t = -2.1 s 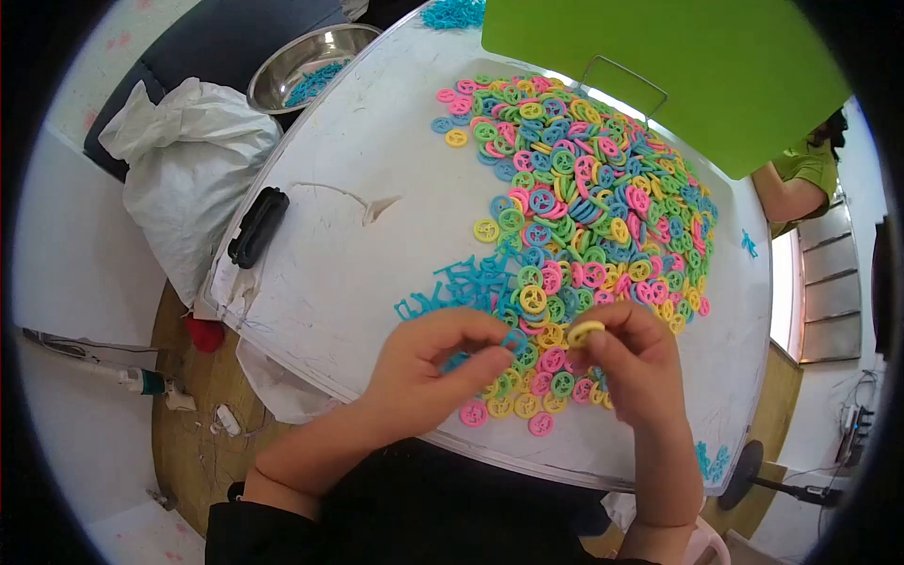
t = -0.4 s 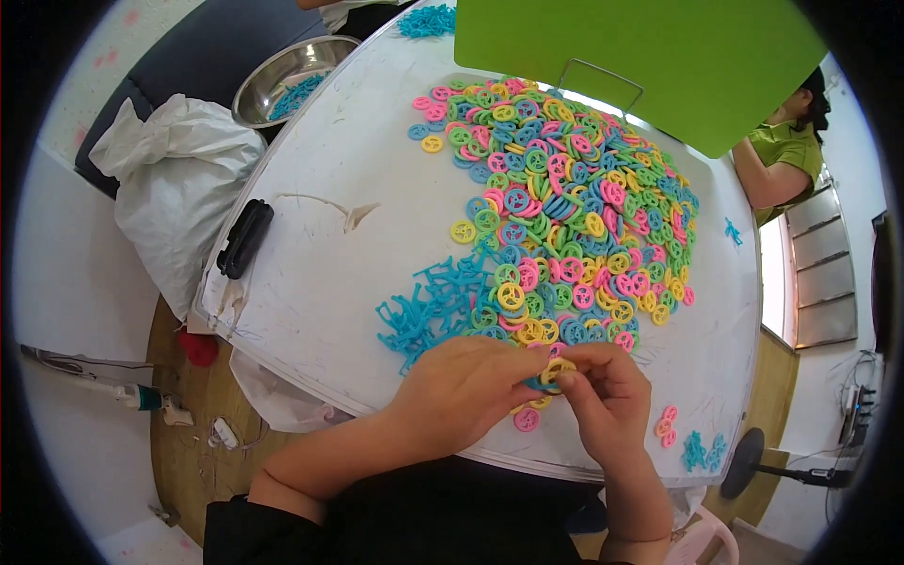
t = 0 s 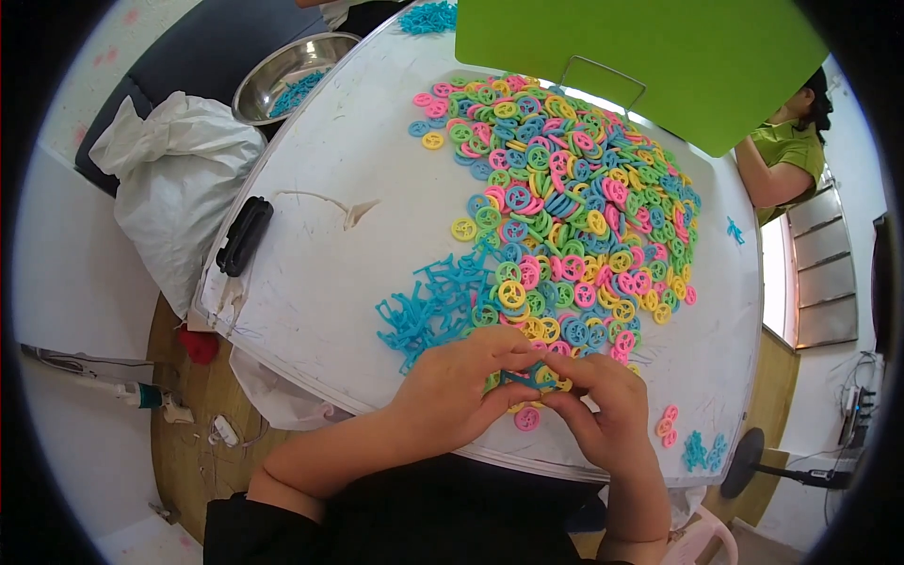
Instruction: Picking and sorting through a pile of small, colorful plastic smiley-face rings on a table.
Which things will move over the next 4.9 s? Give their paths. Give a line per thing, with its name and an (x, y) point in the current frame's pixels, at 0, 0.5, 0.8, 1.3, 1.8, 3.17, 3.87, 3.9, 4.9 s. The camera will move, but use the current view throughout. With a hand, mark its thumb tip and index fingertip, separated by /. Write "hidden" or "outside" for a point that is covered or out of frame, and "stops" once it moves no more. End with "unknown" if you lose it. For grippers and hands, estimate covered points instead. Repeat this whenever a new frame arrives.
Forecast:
blue plastic toy bicycle frame: (524, 377) (542, 381) (498, 393) (482, 373) (489, 368) (536, 388) (535, 398) (530, 404) hidden
yellow plastic ring: (554, 379) (561, 383) (520, 398) (517, 395) (514, 392) (539, 402) hidden hidden hidden
yellow plastic ring: (511, 294) (511, 294) (511, 294) (504, 289) (504, 291) (552, 372) (546, 395) (541, 398) hidden
left hand: (530, 400)/(536, 357) (518, 428)/(534, 407) (481, 398)/(498, 382) (473, 366)/(480, 348) (490, 371)/(500, 347) (519, 392)/(523, 377) (514, 400)/(511, 386) (506, 410)/(505, 397) (374, 466)/(382, 442)
right hand: (551, 392)/(549, 355) (571, 378)/(550, 360) (532, 390)/(504, 383) (519, 307)/(513, 278) (515, 310)/(514, 287) (547, 385)/(547, 340) (544, 422)/(534, 364) (543, 428)/(527, 364) (480, 370)/(476, 352)

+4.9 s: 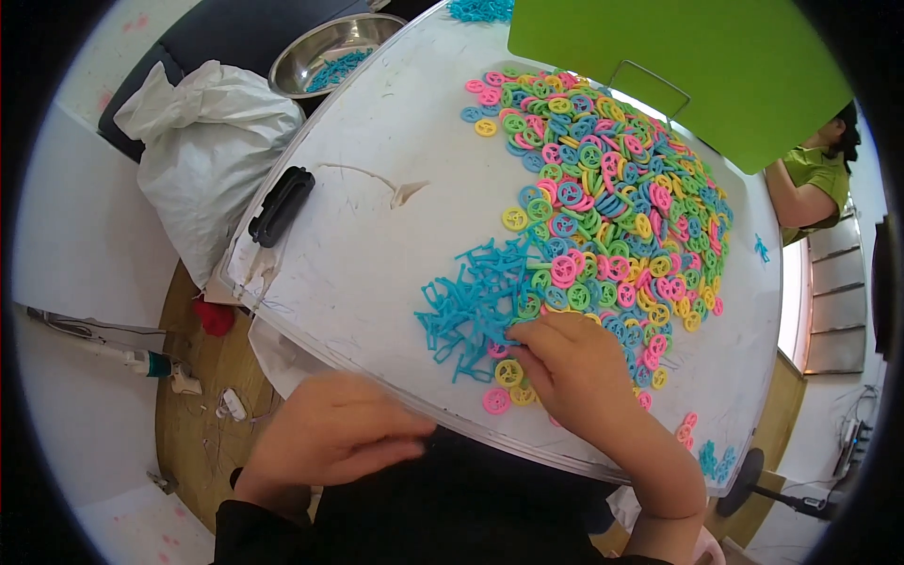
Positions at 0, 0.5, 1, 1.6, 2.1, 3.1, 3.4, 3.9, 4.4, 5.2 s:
blue plastic toy bicycle frame: hidden hidden (487, 315) (532, 349) (528, 350) (526, 369) (531, 366) (460, 310) (496, 342) (560, 362)
pink plastic ring: (496, 401) (496, 401) (524, 381) (562, 353) (569, 351) (563, 369) (560, 364) (500, 305) (505, 369) (535, 389)
pink plastic ring: (499, 347) (499, 347) (499, 347) (499, 347) (499, 347) (499, 347) (499, 347) (492, 341) (586, 320) (584, 354)
left hand: (408, 454)/(420, 428) (498, 327)/(514, 293) (474, 329)/(490, 301) (525, 365)/(535, 341) (530, 370)/(543, 348) (533, 392)/(529, 354) (505, 389)/(528, 357) (436, 311)/(439, 261) (483, 324)/(504, 297) (546, 371)/(546, 360)
right hand: (521, 360)/(521, 342) (549, 384)/(545, 352) (522, 409)/(510, 391) (569, 341)/(563, 346) (571, 340)/(567, 341) (557, 387)/(552, 346) (563, 373)/(539, 339) (500, 352)/(503, 328) (581, 325)/(580, 304) (584, 351)/(583, 341)

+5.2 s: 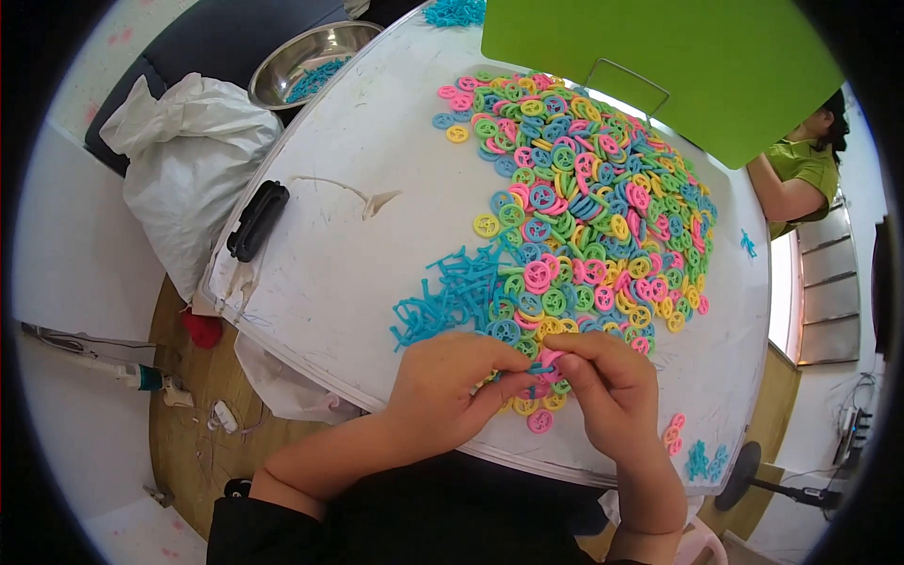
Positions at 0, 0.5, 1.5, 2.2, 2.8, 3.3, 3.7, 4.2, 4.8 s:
blue plastic toy bicycle frame: (534, 371) (532, 389) (503, 404) hidden hidden hidden hidden hidden hidden
pink plastic ring: (509, 399) (528, 410) hidden hidden hidden hidden hidden hidden hidden
pink plastic ring: (554, 364) (553, 372) (518, 399) hidden hidden hidden hidden hidden hidden
blue plastic toy bicycle frame: hidden hidden hidden (444, 374) (450, 362) (450, 390) (502, 407) (512, 395) (522, 400)
yellow plastic ring: hidden hidden hidden (485, 375) (536, 354) (562, 390) (535, 397) (539, 385) (546, 383)
left hand: (521, 381)/(519, 370) (515, 391)/(514, 374) (478, 406)/(470, 396) (307, 395)/(300, 381) (432, 401)/(445, 385) (426, 393)/(438, 382) (494, 389)/(508, 372) (509, 392)/(514, 374) (513, 402)/(515, 386)
right hand: (557, 360)/(557, 350) (540, 398)/(546, 347) (562, 384)/(547, 334) (505, 403)/(508, 360) (532, 363)/(543, 350) (565, 387)/(569, 370) (537, 401)/(532, 387) (541, 379)/(540, 378) (543, 382)/(548, 355)

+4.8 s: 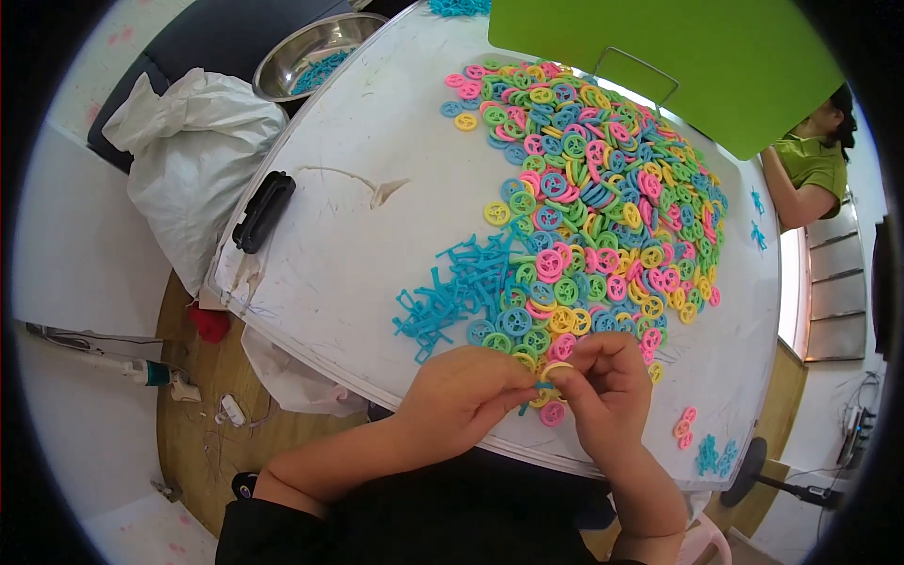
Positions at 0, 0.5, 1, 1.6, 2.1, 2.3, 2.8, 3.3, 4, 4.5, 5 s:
blue plastic toy bicycle frame: (534, 393) (525, 388) (525, 384) (505, 363) (548, 364) (516, 335) (500, 327) (542, 363) (555, 385) (530, 379) (527, 389)
yellow plastic ring: (558, 374) (546, 377) (521, 370) (533, 351) (525, 362) hidden hidden hidden hidden hidden hidden
yellow plastic ring: (537, 394) (537, 394) (537, 394) (537, 394) (537, 394) (537, 394) (542, 378) (567, 371) (566, 374) (561, 376) (541, 382)
left hand: (524, 394)/(526, 378) (516, 389)/(514, 373) (513, 393)/(513, 378) (509, 355)/(500, 346) (544, 378)/(565, 330) (511, 355)/(523, 319) (491, 349)/(503, 325) (526, 384)/(542, 357) (539, 394)/(553, 362) (536, 399)/(542, 351) (505, 408)/(509, 373)
right hand: (555, 374)/(560, 346) (537, 402)/(545, 354) (535, 399)/(536, 354) (535, 409)/(518, 388) (575, 376)/(574, 354) (575, 375)/(578, 345) (558, 399)/(550, 379) (572, 369)/(570, 364) (569, 375)/(566, 357) (561, 392)/(559, 349) (562, 392)/(556, 335)

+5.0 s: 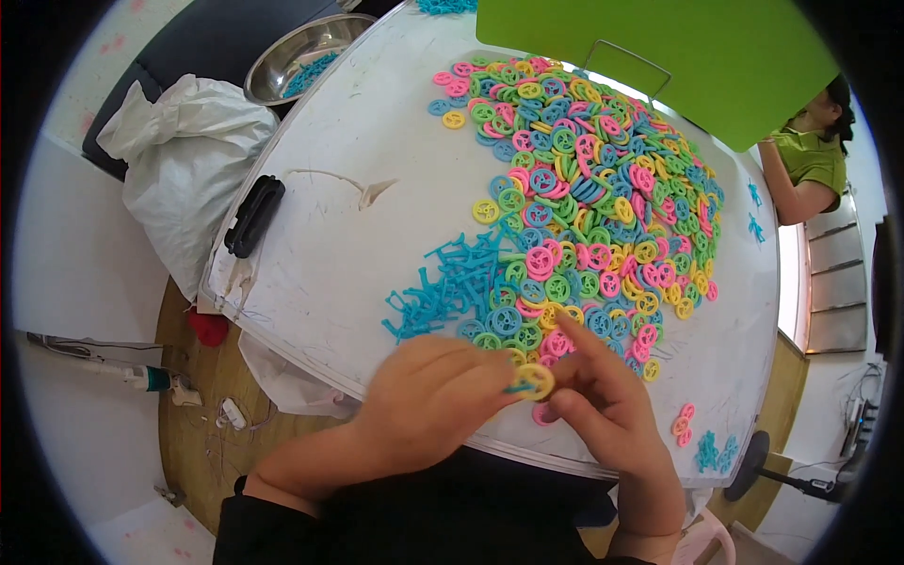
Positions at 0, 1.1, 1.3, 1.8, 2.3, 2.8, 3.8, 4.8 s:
blue plastic toy bicycle frame: hidden hidden hidden hidden (406, 311) (402, 289) (537, 373) (549, 374)
pink plastic ring: (542, 414) (542, 414) (542, 414) (542, 414) (545, 416) (623, 372) (573, 366) (568, 362)
left hand: (497, 408)/(498, 372) (408, 364)/(425, 347) (404, 348)/(421, 330) (387, 336)/(401, 324) (389, 324)/(390, 315) (393, 297)/(383, 278) (527, 365)/(540, 343) (533, 382)/(534, 366)
right hand: (554, 391)/(549, 333) (555, 385)/(549, 361) (585, 380)/(580, 358) (560, 426)/(556, 403) (548, 421)/(556, 412) (616, 380)/(624, 367) (572, 373)/(571, 357) (569, 364)/(565, 339)

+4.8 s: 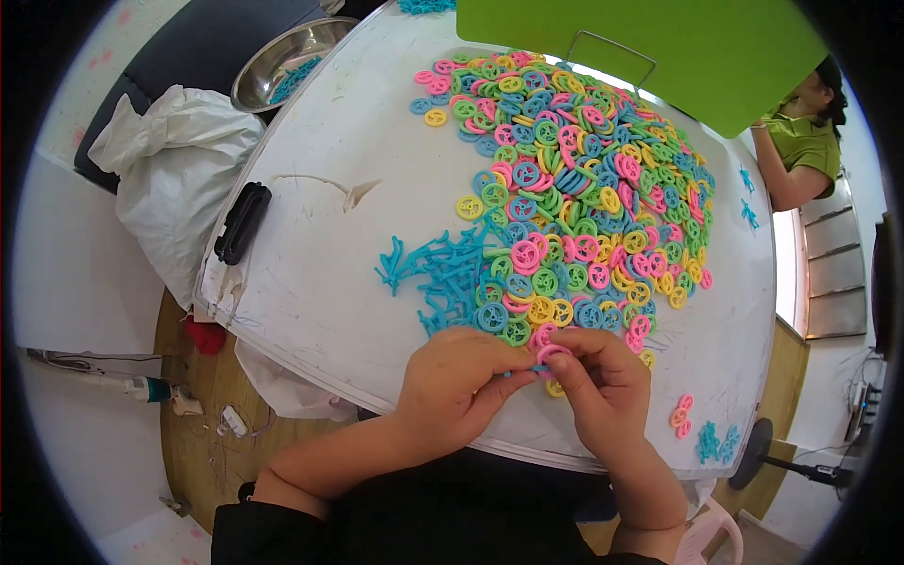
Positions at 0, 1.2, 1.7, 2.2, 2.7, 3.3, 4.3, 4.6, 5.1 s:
blue plastic toy bicycle frame: (537, 369) (482, 361) (488, 367) (486, 342) (499, 354) (534, 367) (518, 371) (515, 378) (456, 377)
pink plastic ring: (554, 356) (515, 351) (485, 389) (471, 380) (488, 392) (507, 405) hidden hidden (453, 416)
pink plastic ring: hidden hidden hidden hidden (579, 366) (563, 370) (550, 368) (542, 374) (496, 379)
left hand: (521, 377)/(521, 362) (485, 355)/(479, 346) (487, 384)/(480, 339) (478, 364)/(483, 340) (490, 366)/(496, 344) (524, 384)/(529, 363) (528, 392)/(528, 338) (523, 398)/(519, 350) (465, 391)/(444, 334)
right hand: (556, 358)/(552, 332) (515, 403)/(503, 371) (497, 418)/(494, 400) (618, 334)/(620, 304) (588, 384)/(589, 360) (568, 363)/(564, 360) (553, 386)/(551, 343) (551, 388)/(541, 354) (561, 385)/(553, 339)

